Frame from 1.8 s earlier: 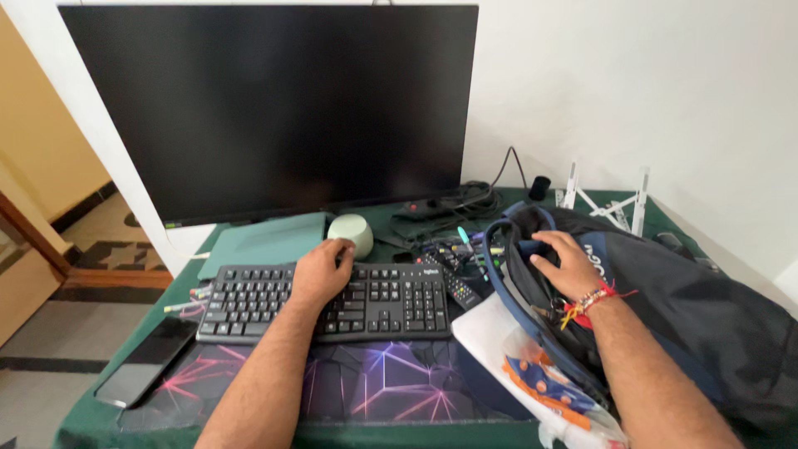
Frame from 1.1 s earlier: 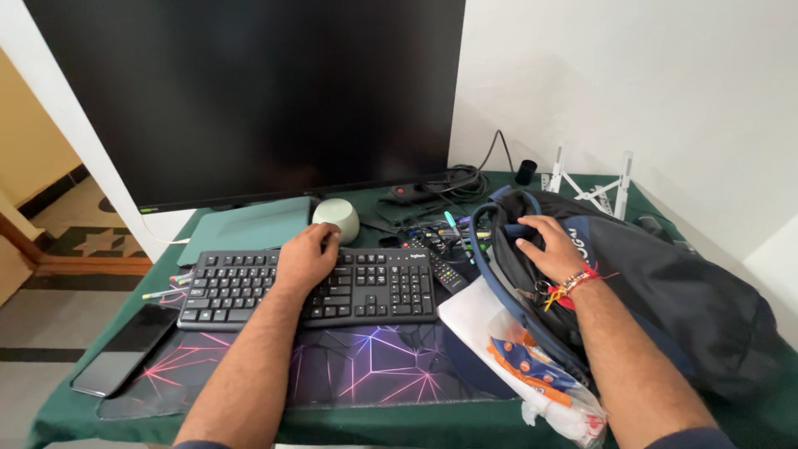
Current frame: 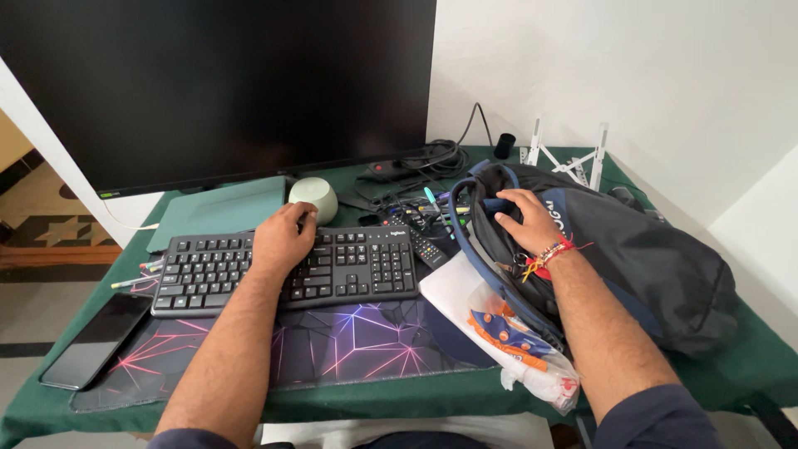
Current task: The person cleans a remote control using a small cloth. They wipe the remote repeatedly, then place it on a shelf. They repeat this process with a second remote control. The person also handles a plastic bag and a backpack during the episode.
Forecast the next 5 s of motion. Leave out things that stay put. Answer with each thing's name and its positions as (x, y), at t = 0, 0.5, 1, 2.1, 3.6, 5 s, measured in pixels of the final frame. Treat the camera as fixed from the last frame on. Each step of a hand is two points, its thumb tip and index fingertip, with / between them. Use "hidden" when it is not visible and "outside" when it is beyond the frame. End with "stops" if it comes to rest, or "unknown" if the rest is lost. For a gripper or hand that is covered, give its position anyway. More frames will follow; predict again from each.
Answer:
black and blue backpack: (598, 264) (598, 264) (574, 263) (593, 274) (423, 324) (423, 324)
orange and blue plastic packet: (511, 332) (511, 332) (511, 332) (511, 332) (509, 263) hidden
keys with red tag: hidden hidden hidden (563, 304) hidden (632, 268)
left hand: (311, 216)/(312, 212) (300, 220)/(309, 207) (329, 229)/(321, 236) (378, 310)/(362, 315) (384, 265)/(392, 268) (419, 333)/(424, 325)
right hand: (499, 218)/(500, 195) (499, 224)/(500, 201) (490, 225)/(488, 205) (570, 194)/(579, 193) (575, 264)/(585, 257) (630, 277)/(626, 272)

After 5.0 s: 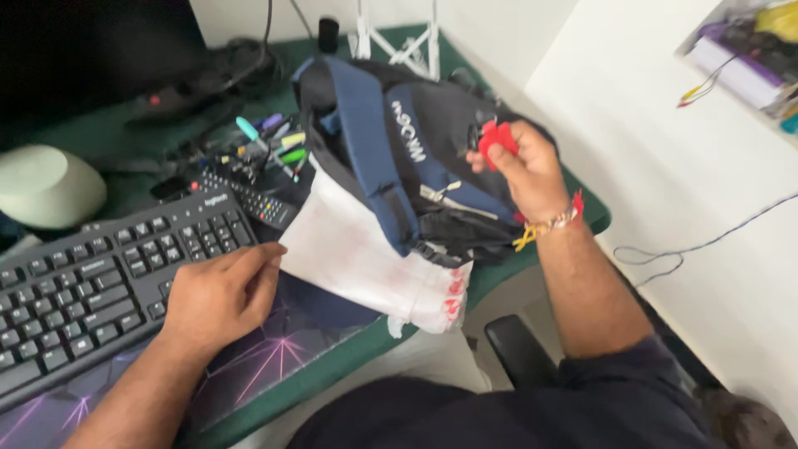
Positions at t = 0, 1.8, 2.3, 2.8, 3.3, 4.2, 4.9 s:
keys with red tag: (494, 140) (674, 232) (486, 253) (518, 205) (584, 224) outside outside
left hand: (275, 260)/(278, 250) (310, 378)/(309, 374) (292, 345)/(293, 341) (433, 226)/(442, 211) (552, 274)/(552, 260) (608, 267)/(602, 269) (661, 306)/(658, 309)
right hand: (491, 150)/(487, 144) (643, 248)/(635, 224) (485, 273)/(479, 252) (524, 233)/(515, 221) (602, 234)/(594, 228) outside outside

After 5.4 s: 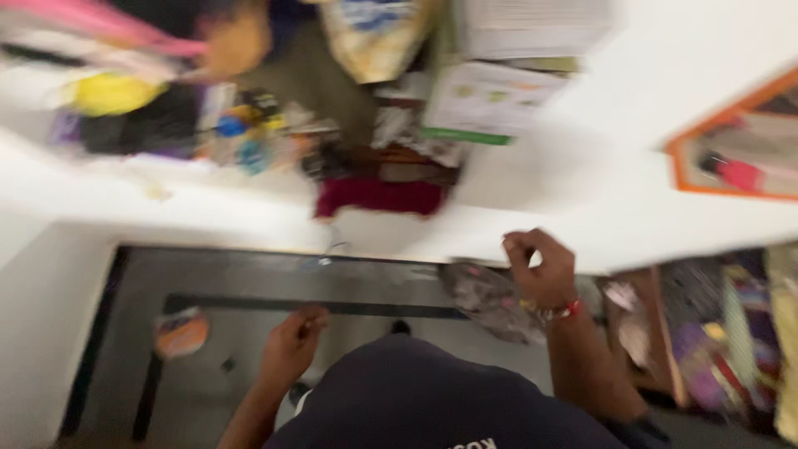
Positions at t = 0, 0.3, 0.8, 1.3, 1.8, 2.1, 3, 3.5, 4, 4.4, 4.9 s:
left hand: (319, 323)/(318, 313) (249, 343)/(250, 333) outside outside outside outside outside outside outside outside outside
right hand: (511, 243)/(510, 242) (374, 289)/(373, 283) (179, 386)/(175, 380) outside outside outside outside outside outside outside outside

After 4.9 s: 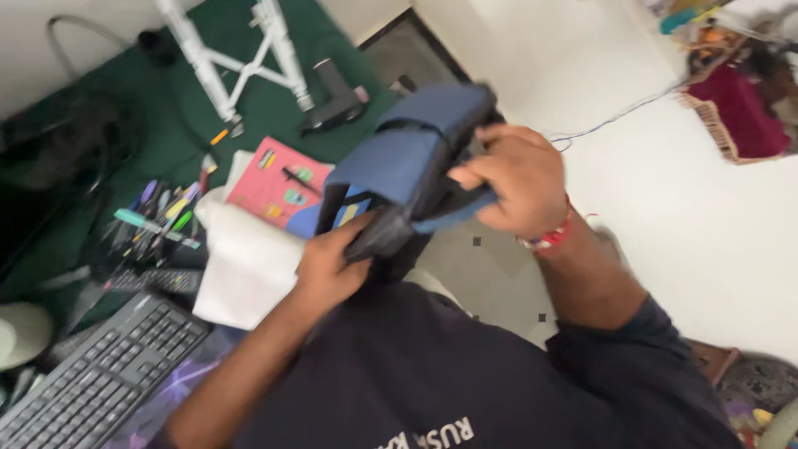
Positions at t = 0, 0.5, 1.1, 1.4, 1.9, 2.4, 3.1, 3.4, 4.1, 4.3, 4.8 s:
black and blue backpack: (405, 175) (523, 217) (575, 251) (586, 231) (570, 184) (582, 180) stops
white plastic bag: (247, 268) (247, 268) (247, 268) (247, 268) (247, 268) (247, 268) (247, 268) (247, 268) (247, 268) (247, 268) (373, 394)
left hand: (363, 253)/(371, 213) (483, 228)/(501, 212) (576, 212)/(585, 202) (584, 199)/(585, 197) (634, 173)/(629, 169) (633, 179)/(625, 175) (635, 177)/(634, 173) (612, 187)/(604, 194) (483, 372)/(475, 370) (459, 410)/(454, 406) (422, 419)/(414, 411)
right hand: (452, 170)/(471, 165) (710, 211)/(741, 220) (695, 254)/(698, 256) (670, 225)/(673, 226) (643, 187)/(644, 191) (673, 166)/(677, 167) (650, 170)/(651, 172) (650, 159)/(650, 158) (510, 293)/(508, 289) (485, 326)/(481, 323) (426, 347)/(418, 343)

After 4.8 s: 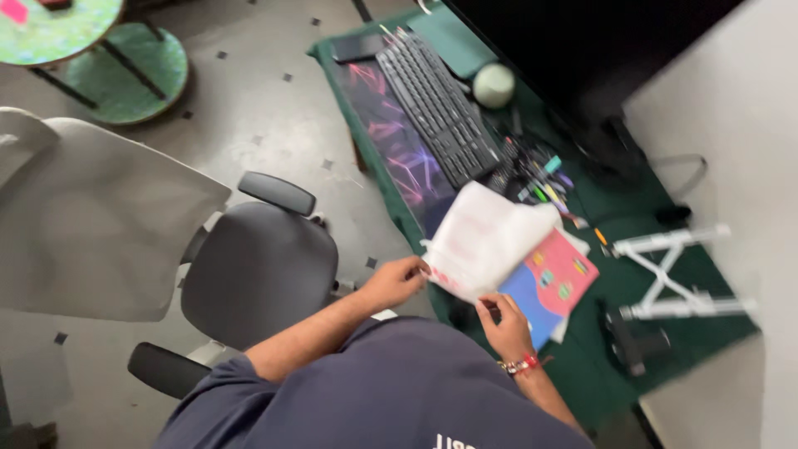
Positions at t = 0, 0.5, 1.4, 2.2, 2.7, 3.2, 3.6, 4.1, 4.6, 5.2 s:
white plastic bag: (484, 239) (529, 249) (570, 271) (565, 276) (641, 348) (561, 238) (526, 230) (528, 228) (559, 145) (536, 156)
pink and blue notebook: (551, 284) (551, 284) (551, 284) (551, 284) (551, 284) (551, 284) (551, 284) (596, 298) (635, 393) (507, 312)
white paper sheet: (574, 243) (574, 243) (574, 243) (574, 243) (574, 243) (574, 243) (574, 243) (591, 244) (610, 208) hidden
left hand: (423, 278)/(426, 273) (422, 223)/(426, 220) (505, 235)/(508, 219) (540, 272)/(563, 263) (529, 249)/(550, 251) (538, 236)/(554, 239) (532, 220)/(532, 222) (546, 204)/(546, 210) (567, 141)/(575, 140) (571, 188)/(587, 179)
right hand: (478, 304)/(483, 298) (483, 280)/(496, 259) (596, 314)/(616, 313) (574, 290)/(592, 273) (652, 367)/(665, 368) (571, 243)/(585, 238) (584, 286)/(605, 293) (585, 333)/(595, 339) (613, 434)/(620, 438) (588, 392)/(607, 404)

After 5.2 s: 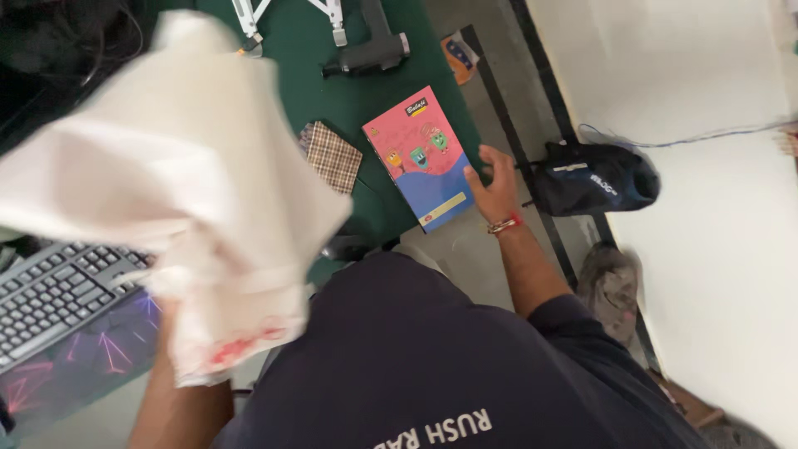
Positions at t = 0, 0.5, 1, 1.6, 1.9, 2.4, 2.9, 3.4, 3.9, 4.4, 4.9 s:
white plastic bag: (187, 187) (428, 148) (411, 144) (391, 151) (397, 163) (397, 153) stops
black keyboard: (62, 293) (62, 293) (62, 293) (62, 293) (62, 293) outside outside (27, 347) (20, 348) stops
small checkered cloth: (332, 156) (332, 156) (332, 156) (332, 156) (332, 156) (332, 156) (332, 156) (332, 156) (332, 156) (332, 156) (272, 185)
left hand: (223, 197)/(210, 171) (401, 205)/(394, 178) (257, 270)/(253, 261) (154, 333)/(146, 327) (67, 355)/(55, 350) outside outside outside (29, 350)/outside (62, 303)/(33, 294) (49, 237)/outside
right hand: (468, 171)/(482, 149) (433, 177)/(434, 158) (378, 234)/(366, 176) (349, 206)/(336, 171) (330, 195)/(328, 164) (193, 233)/(189, 216) (168, 247)/(171, 239) (214, 274)/(216, 263) (226, 241)/(222, 230) (262, 213)/(256, 191) (265, 198)/(263, 177)

